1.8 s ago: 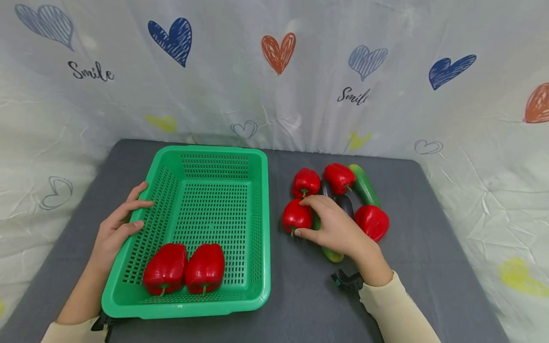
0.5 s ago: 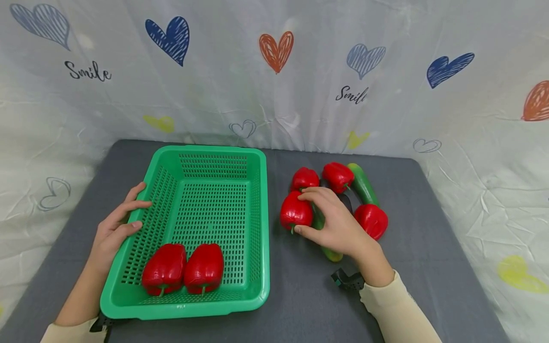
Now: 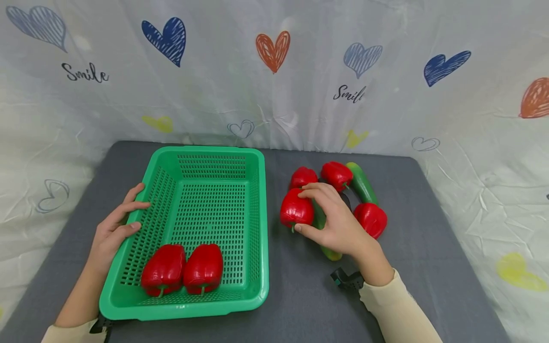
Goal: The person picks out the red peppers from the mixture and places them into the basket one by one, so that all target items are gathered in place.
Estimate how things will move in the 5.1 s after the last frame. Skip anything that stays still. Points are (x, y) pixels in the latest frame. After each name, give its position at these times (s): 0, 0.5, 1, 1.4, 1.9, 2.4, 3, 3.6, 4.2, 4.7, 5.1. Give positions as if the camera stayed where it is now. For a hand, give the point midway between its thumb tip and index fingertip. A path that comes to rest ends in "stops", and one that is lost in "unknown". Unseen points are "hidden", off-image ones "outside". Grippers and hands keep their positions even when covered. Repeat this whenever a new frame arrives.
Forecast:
red bell pepper: (297, 209) (296, 204) (291, 202) (279, 198) (259, 195) (243, 192) (226, 187) (207, 180) (185, 179) (176, 183) (173, 188)
right hand: (296, 213) (295, 210) (288, 208) (278, 204) (260, 201) (245, 201) (226, 195) (206, 187) (183, 188) (174, 191) (170, 195)

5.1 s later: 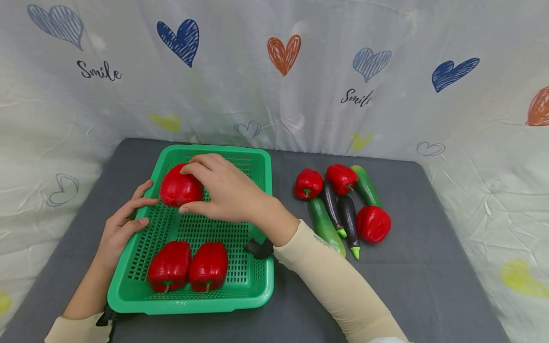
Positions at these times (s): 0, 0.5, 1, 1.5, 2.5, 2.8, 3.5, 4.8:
red bell pepper: (182, 186) (178, 197) (179, 206) (179, 215) stops
right hand: (179, 193) (174, 203) (175, 211) (175, 219) (175, 224) (176, 224) (177, 223) (173, 211)

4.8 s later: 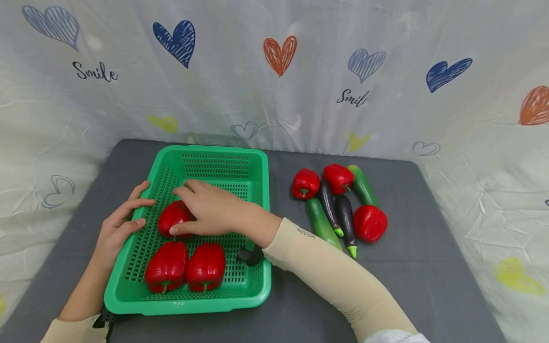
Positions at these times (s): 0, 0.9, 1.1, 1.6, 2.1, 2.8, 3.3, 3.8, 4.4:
right hand: (170, 211) (179, 205) (185, 203) (203, 196) (227, 195) (264, 199) (288, 202) (309, 207) (340, 214)

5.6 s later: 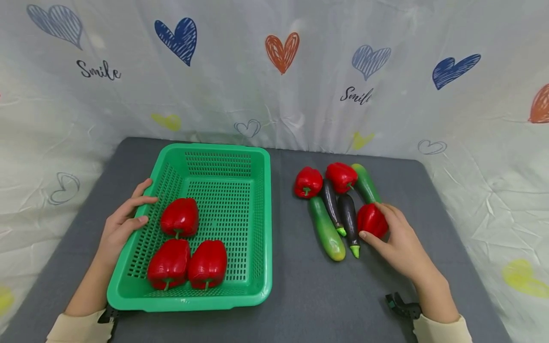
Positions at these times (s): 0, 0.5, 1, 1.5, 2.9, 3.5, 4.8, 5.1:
red bell pepper: (373, 221) (373, 221) (374, 221) (373, 222) (375, 220) (373, 216) (354, 204) (351, 202)
right hand: (366, 219) (367, 222) (368, 221) (369, 221) (373, 218) (369, 216) (351, 204) (348, 203)

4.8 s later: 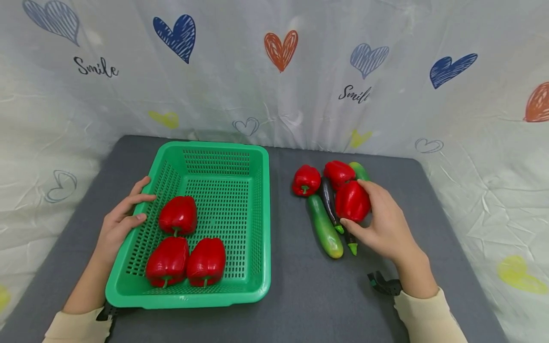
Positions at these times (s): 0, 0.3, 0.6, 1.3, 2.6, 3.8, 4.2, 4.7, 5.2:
red bell pepper: (353, 202) (349, 200) (345, 199) (335, 195) (309, 190) (281, 185) (270, 183) (253, 184) (238, 184)
right hand: (349, 202) (346, 201) (341, 199) (330, 196) (302, 193) (274, 187) (263, 185) (243, 187) (227, 187)

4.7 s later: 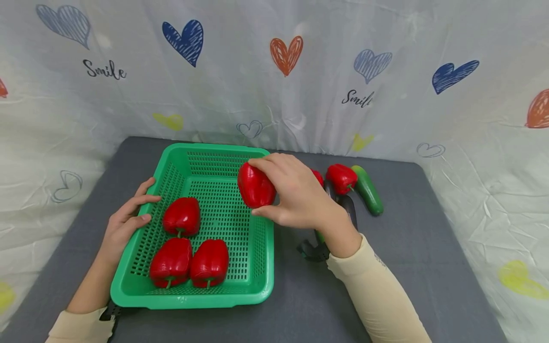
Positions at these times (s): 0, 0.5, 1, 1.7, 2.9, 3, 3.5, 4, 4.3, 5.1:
red bell pepper: (257, 186) (243, 186) (230, 181) (216, 186) (208, 196) (210, 196) (214, 203) (214, 212) (213, 214) (213, 218)
right hand: (248, 189) (232, 189) (219, 185) (204, 187) (198, 199) (200, 199) (205, 204) (204, 214) (202, 217) (201, 211)

